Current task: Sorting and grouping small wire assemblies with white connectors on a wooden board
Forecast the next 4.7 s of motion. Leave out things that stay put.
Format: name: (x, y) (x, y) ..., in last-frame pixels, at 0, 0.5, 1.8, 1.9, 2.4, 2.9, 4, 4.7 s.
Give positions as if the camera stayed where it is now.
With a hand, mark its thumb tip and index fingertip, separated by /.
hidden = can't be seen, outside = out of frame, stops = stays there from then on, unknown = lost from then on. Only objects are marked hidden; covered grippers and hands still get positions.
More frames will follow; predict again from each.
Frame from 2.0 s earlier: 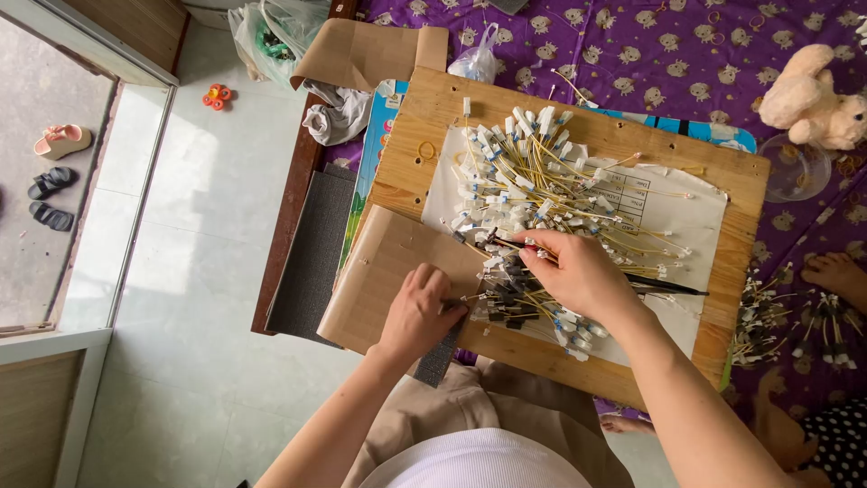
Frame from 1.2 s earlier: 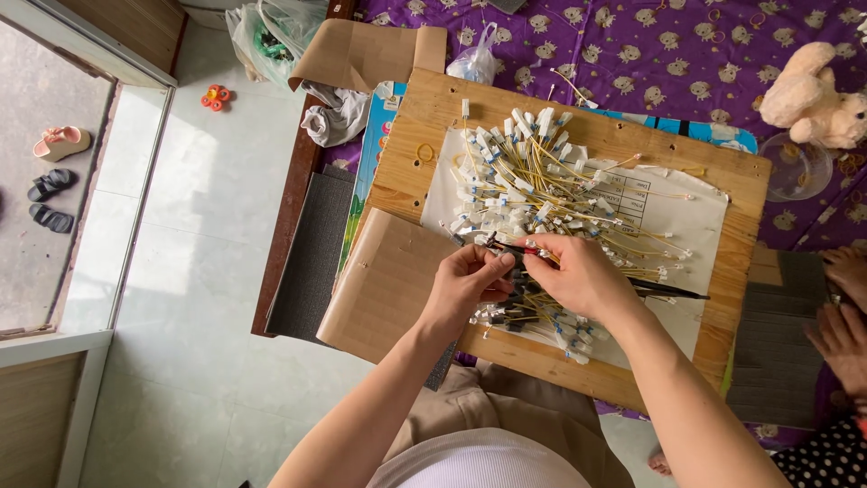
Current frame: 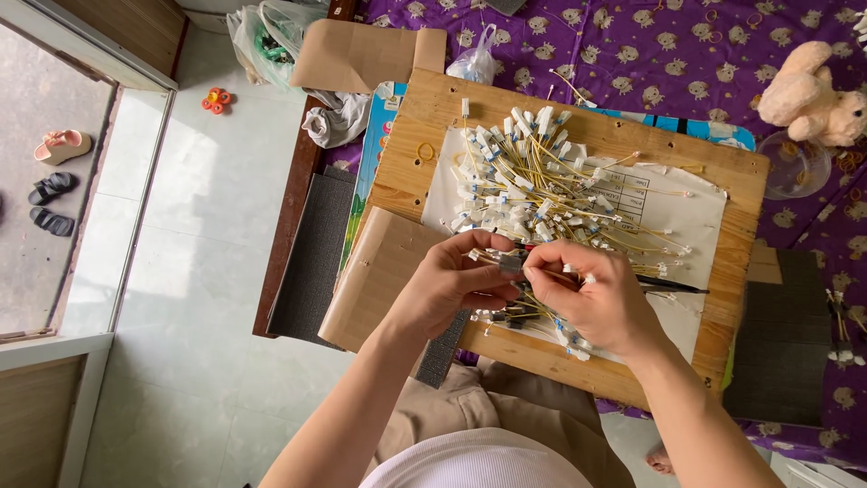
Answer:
small dark grey foam piece: hidden hidden (456, 310) (456, 310) (446, 323) (508, 252) (520, 262) (519, 268)
left hand: (512, 275)/(512, 247) (518, 289)/(510, 222) (470, 245)/(463, 247) (455, 290)/(461, 262) (448, 331)/(435, 314) (513, 258)/(499, 268) (516, 269)/(524, 238) (505, 268)/(496, 202)
right hand: (527, 269)/(522, 269) (529, 264)/(526, 276) (521, 253)/(517, 240) (520, 254)/(516, 242) (527, 257)/(522, 249) (528, 253)/(520, 247) (533, 254)/(533, 261) (525, 263)/(528, 274)

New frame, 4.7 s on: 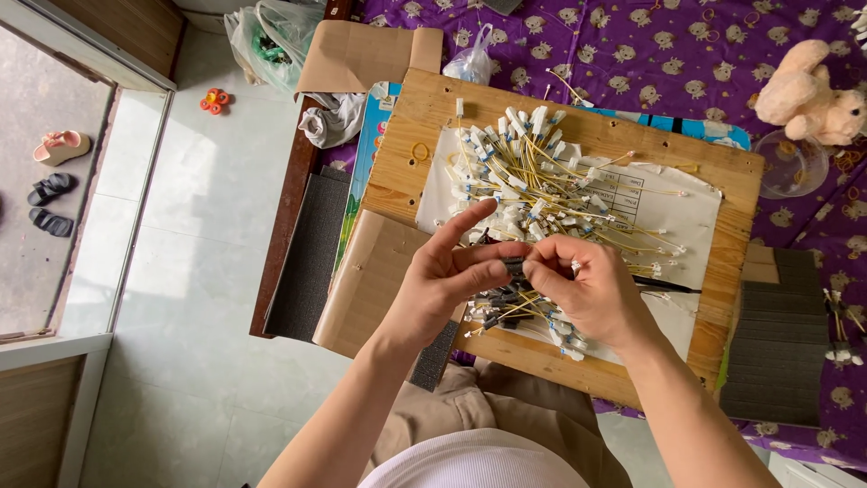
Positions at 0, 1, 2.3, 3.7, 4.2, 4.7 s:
small dark grey foam piece: hidden hidden (441, 331) (507, 254) (509, 255) (507, 264)
bunch of yellow wires with white connectors: (566, 282) (558, 275) (552, 276) (550, 272) stops
left hand: (501, 268)/(492, 202) (519, 262)/(518, 250) (454, 342)/(430, 326) (505, 259)/(495, 273) (511, 252)/(501, 272) (477, 235)/(517, 249)
right hand: (521, 263)/(525, 274) (521, 272)/(500, 237) (522, 251)/(517, 231) (525, 257)/(517, 249) (525, 257)/(517, 250) (522, 271)/(527, 273)

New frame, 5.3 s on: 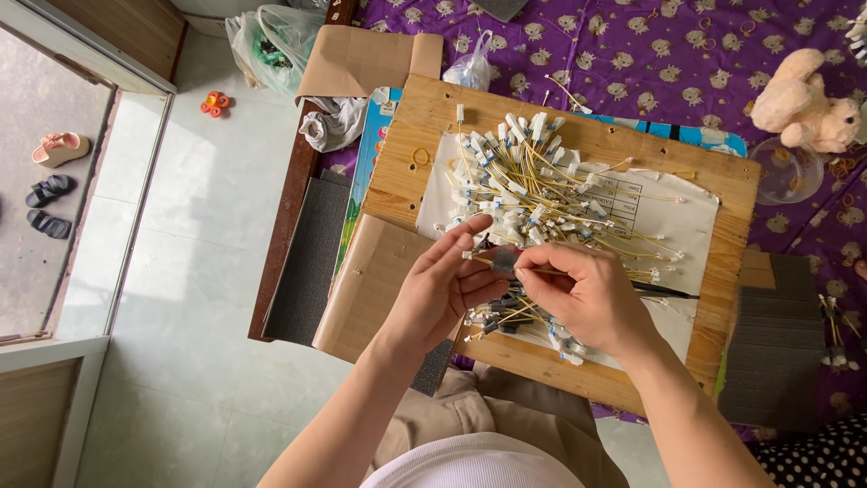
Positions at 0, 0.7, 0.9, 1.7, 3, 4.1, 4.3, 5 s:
small dark grey foam piece: (504, 258) (503, 277) (513, 274) hidden hidden hidden hidden hidden
small dark grey foam piece: hidden hidden hidden hidden (490, 275) (498, 252) (503, 267) (503, 272)
yellow wire with white connectors: hidden hidden hidden (585, 215) (533, 262) (540, 273) stops
left hand: (470, 242)/(487, 221) (499, 262)/(488, 218) (509, 276)/(499, 224) (455, 309)/(459, 294) (499, 282)/(486, 290) (452, 231)/(502, 255) (506, 278)/(514, 245) (497, 291)/(489, 218)
right hand: (519, 267)/(516, 274) (517, 278)/(518, 287) (521, 276)/(520, 284) (598, 218)/(591, 218) (521, 257)/(509, 243) (518, 270)/(520, 277) (520, 266)/(521, 273) (517, 272)/(518, 288)

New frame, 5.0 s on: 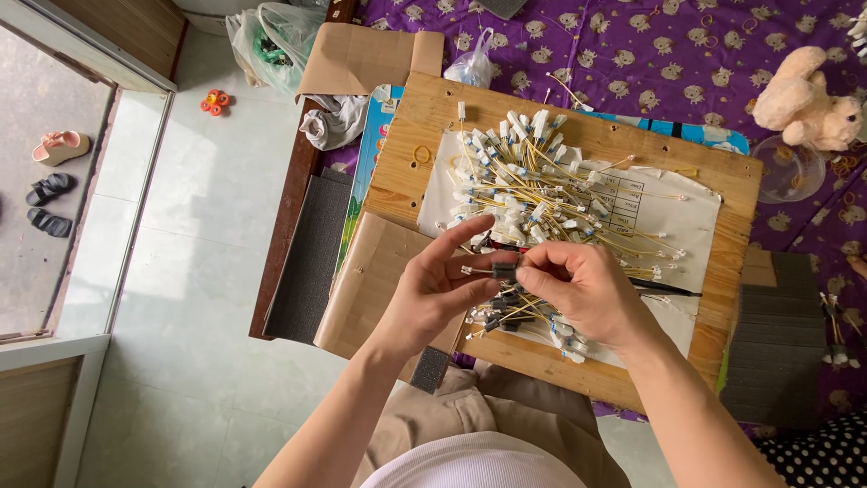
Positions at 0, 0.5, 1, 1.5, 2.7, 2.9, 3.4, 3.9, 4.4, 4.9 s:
small dark grey foam piece: (435, 358) (435, 358) (435, 358) (435, 358) hidden hidden (456, 320) (505, 261) (513, 263) (515, 257)
small bunch of yellow wires with white connectors: hidden hidden (633, 251) (677, 205) (564, 236) (545, 241) (537, 246) (546, 252) (552, 253) (565, 250)
left hand: (499, 289)/(490, 217) (520, 281)/(521, 266) (467, 291)/(472, 280) (427, 371)/(434, 350) (438, 391)/(410, 376) (437, 382)/(407, 364) (458, 336)/(447, 320) (504, 269)/(497, 266) (510, 256)/(504, 264) (494, 250)/(529, 270)
right hand: (519, 271)/(519, 286) (601, 224)/(594, 227) (621, 250)/(626, 264) (667, 192)/(675, 193) (537, 242)/(531, 231) (509, 246)/(510, 229) (504, 253)/(509, 246) (511, 256)/(514, 248) (527, 265)/(521, 250) (534, 255)/(533, 251)

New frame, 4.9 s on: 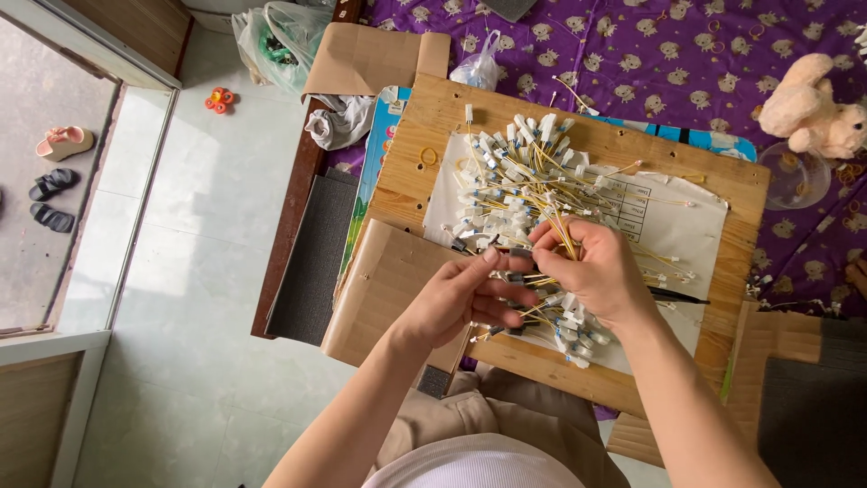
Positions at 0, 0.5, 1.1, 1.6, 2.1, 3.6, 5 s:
small dark grey foam piece: (436, 377) (436, 377) (436, 377) (436, 377) (436, 377) (434, 377) (516, 256)
small bunch of yellow wires with white connectors: (568, 249) (568, 258) (565, 259) (565, 261) (567, 262) (550, 275) (557, 267)
left hand: (497, 248)/(532, 269) (495, 231)/(526, 256) (469, 223)/(505, 223) (525, 280)/(518, 226) (506, 281)/(505, 265) (424, 366)/(430, 353) (508, 265)/(503, 265)
right hand: (537, 254)/(536, 249) (532, 269)/(541, 267) (532, 269)/(534, 266) (530, 262)/(528, 268) (540, 234)/(529, 256) (526, 261)/(514, 245) (531, 259)/(516, 250)

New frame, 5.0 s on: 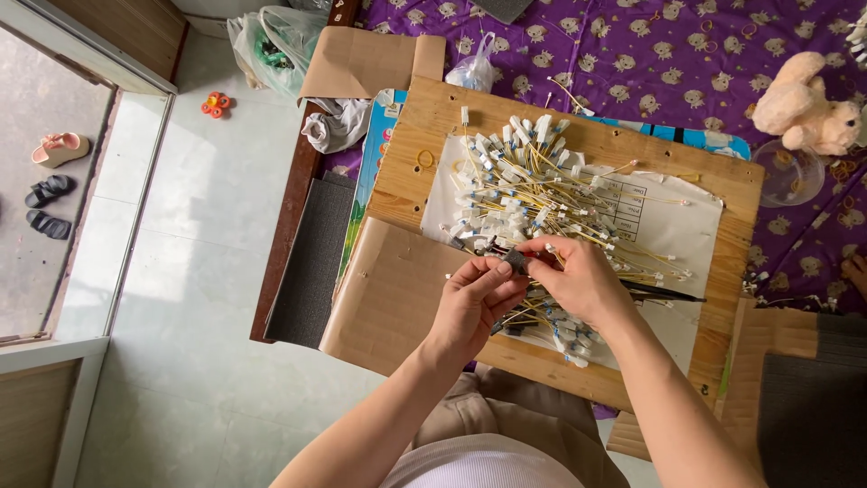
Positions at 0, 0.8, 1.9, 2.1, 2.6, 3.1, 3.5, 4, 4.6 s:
small dark grey foam piece: (516, 259) (518, 265) (512, 269) (517, 279) hidden hidden hidden hidden hidden
small bunch of yellow wires with white connectors: (557, 268) (560, 271) (566, 279) (576, 275) (588, 269) (534, 274) (534, 280) (539, 284) (539, 288)
left hand: (508, 267)/(503, 268) (516, 255)/(503, 265) (490, 261)/(491, 213) (514, 294)/(497, 215) (503, 286)/(497, 273) (489, 235)/(485, 228) (480, 238)/(479, 232) (408, 394)/(408, 375) (409, 385)/(417, 376)
right hand: (531, 261)/(516, 252) (532, 264)/(524, 253) (526, 276)/(526, 286) (528, 269)/(529, 283) (575, 233)/(564, 237) (502, 262)/(498, 242) (510, 254)/(501, 249) (521, 265)/(502, 244) (521, 270)/(502, 241)

